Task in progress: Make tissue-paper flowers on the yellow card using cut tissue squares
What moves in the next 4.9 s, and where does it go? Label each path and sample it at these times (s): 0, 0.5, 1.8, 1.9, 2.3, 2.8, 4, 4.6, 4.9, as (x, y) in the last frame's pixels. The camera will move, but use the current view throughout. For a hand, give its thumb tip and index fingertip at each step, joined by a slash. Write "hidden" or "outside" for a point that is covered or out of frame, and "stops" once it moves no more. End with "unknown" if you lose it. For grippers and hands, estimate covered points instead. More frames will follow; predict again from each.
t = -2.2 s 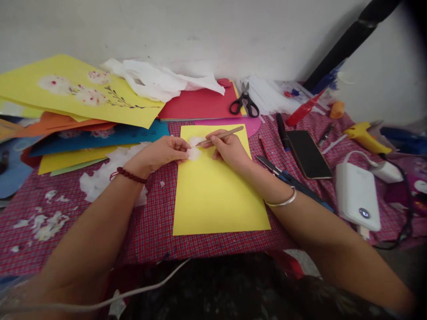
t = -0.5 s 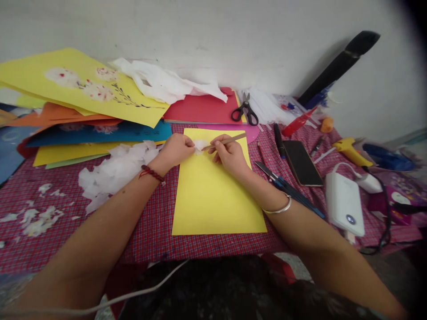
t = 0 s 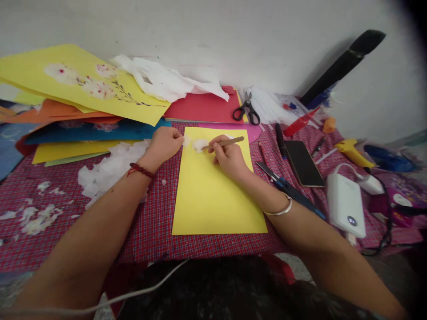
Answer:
metal tweezers: (223, 143) (212, 153) (237, 135) (231, 138) (229, 138) (230, 139) (233, 139) (235, 137) (231, 139)
white tissue square: (186, 140) (196, 139) (209, 150) (209, 150) hidden hidden hidden hidden hidden
left hand: (183, 140)/(182, 145) (194, 138)/(191, 141) (204, 146)/(203, 147) (205, 145)/(202, 146) (195, 133)/(195, 140) (189, 125)/(189, 129) (126, 177)/(124, 185) (128, 186)/(126, 191) (155, 154)/(150, 150)
right hand: (212, 142)/(210, 147) (205, 161)/(201, 163) (229, 127)/(225, 137) (222, 132)/(220, 140) (219, 137)/(217, 141) (227, 131)/(225, 138) (225, 131)/(223, 140) stops

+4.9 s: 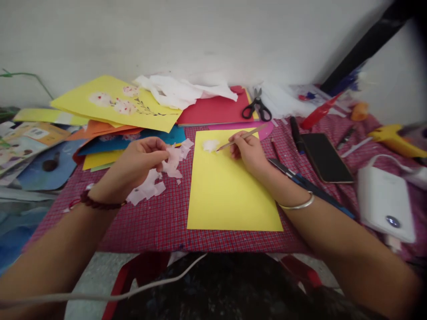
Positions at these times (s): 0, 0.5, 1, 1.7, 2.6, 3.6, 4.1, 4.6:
metal tweezers: (240, 138) (233, 141) (233, 139) (227, 151) (237, 139) (239, 139) (234, 144) (238, 143)
white tissue square: (172, 160) (194, 147) (211, 151) hidden hidden hidden hidden hidden
white tissue square: hidden hidden hidden hidden (198, 164) (216, 151) (213, 148) hidden
left hand: (170, 156)/(166, 153) (193, 144)/(191, 142) (210, 150)/(211, 149) (195, 137)/(195, 135) (199, 163)/(193, 161) (215, 147)/(214, 148) (214, 139)/(212, 141) (202, 139)/(203, 139)
right hand: (231, 133)/(231, 141) (221, 139)/(224, 143) (224, 136)/(225, 140) (220, 151)/(214, 153) (228, 132)/(230, 142) (228, 137)/(227, 142) (224, 144)/(221, 148) (226, 142)/(222, 145)

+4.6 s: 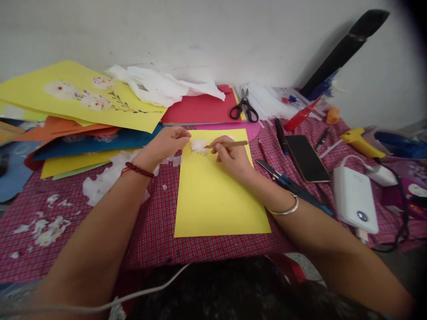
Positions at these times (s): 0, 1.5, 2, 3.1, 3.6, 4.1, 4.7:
metal tweezers: (226, 145) (227, 141) (216, 153) (225, 141) (225, 140) (227, 141) (218, 151)
white tissue square: hidden hidden hidden (178, 133) (191, 150) (202, 151) hidden
left hand: (189, 140)/(190, 141) (198, 149)/(196, 151) (189, 136)/(189, 139) (177, 135)/(174, 139) (194, 149)/(188, 148) (197, 151)/(195, 151) (191, 132)/(189, 141)
right hand: (214, 144)/(210, 147) (218, 134)/(217, 144) (209, 151)/(203, 153) (214, 137)/(215, 145) (214, 136)/(214, 143) (220, 131)/(219, 142) (209, 150)/(203, 153)

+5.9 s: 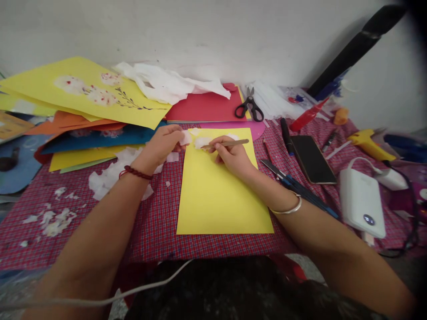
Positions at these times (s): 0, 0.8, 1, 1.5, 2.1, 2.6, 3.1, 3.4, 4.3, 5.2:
metal tweezers: (225, 144) (227, 144) (221, 150) (215, 154) (231, 138) (238, 136) (229, 144) (224, 149) (230, 141) (231, 140)
white tissue square: (185, 138) (202, 149) hidden hidden hidden hidden hidden hidden hidden hidden
white tissue square: (194, 131) (194, 131) (194, 131) (194, 131) (203, 143) (208, 150) (206, 147) hidden hidden hidden
white tissue square: hidden hidden hidden hidden hidden hidden hidden hidden (177, 149) (207, 148)
left hand: (183, 136)/(183, 139) (202, 146)/(202, 148) (202, 140)/(201, 142) (187, 133)/(194, 131) (199, 141)/(193, 143) (202, 154)/(202, 155) (201, 150)/(200, 151) (197, 143)/(194, 145) (174, 148)/(171, 155) (203, 149)/(202, 151)
right hand: (212, 142)/(211, 146) (215, 142)/(213, 147) (212, 151)/(206, 152) (210, 154)/(203, 155) (221, 131)/(221, 141) (229, 126)/(227, 138) (217, 143)/(215, 150) (214, 148)/(210, 150) (220, 133)/(221, 144) (220, 134)/(221, 143)

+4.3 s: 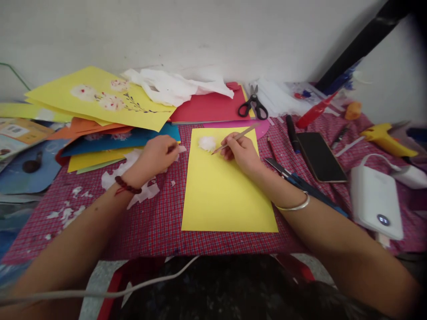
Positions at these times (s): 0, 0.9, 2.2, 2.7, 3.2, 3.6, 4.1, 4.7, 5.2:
metal tweezers: (233, 140) (234, 139) (236, 138) (238, 135) (237, 136) (243, 132) (236, 136) (235, 139) (231, 140)
white tissue square: (181, 149) (211, 147) hidden hidden hidden hidden hidden hidden hidden
left hand: (179, 148)/(176, 155) (207, 148)/(206, 151) (186, 149)/(184, 152) (200, 136)/(199, 138) (168, 149)/(167, 153) (211, 160)/(203, 164) (211, 153)/(205, 156) (204, 175)/(207, 171) (188, 165)/(191, 162)
right hand: (223, 133)/(224, 143) (223, 134)/(224, 142) (229, 132)/(229, 139) (231, 128)/(231, 136) (230, 133)/(229, 138) (233, 131)/(231, 135) (226, 137)/(226, 143) (222, 135)/(222, 141) (228, 130)/(229, 141)

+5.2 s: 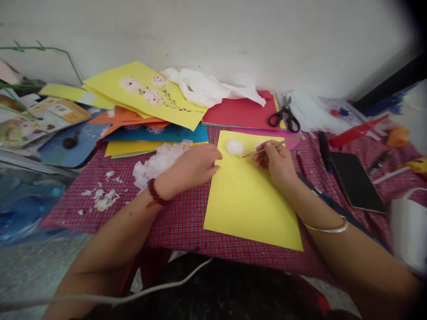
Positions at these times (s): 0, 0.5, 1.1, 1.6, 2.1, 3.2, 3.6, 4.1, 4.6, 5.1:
metal tweezers: (263, 149) (262, 151) (265, 150) (265, 147) (266, 149) (264, 150) (263, 151) (262, 153) (267, 151) (297, 193)
white tissue square: hidden (187, 150) (219, 162) (241, 159) (239, 154) hidden hidden hidden hidden hidden
left hand: (217, 168)/(219, 165) (189, 154)/(190, 157) (219, 163)/(216, 161) (238, 160)/(235, 162) (234, 155)/(234, 157) (223, 151)/(227, 147) (223, 151)/(228, 147) (223, 151)/(228, 148) (219, 147)/(226, 147) (206, 216)/(215, 206)
right hand: (263, 139)/(260, 150) (262, 139)/(258, 151) (255, 144)/(255, 152) (257, 142)/(257, 147) (255, 142)/(255, 151) (256, 143)/(256, 150) (255, 143)/(254, 151) (251, 150)/(249, 155) (272, 137)/(265, 150) (289, 189)/(275, 191)

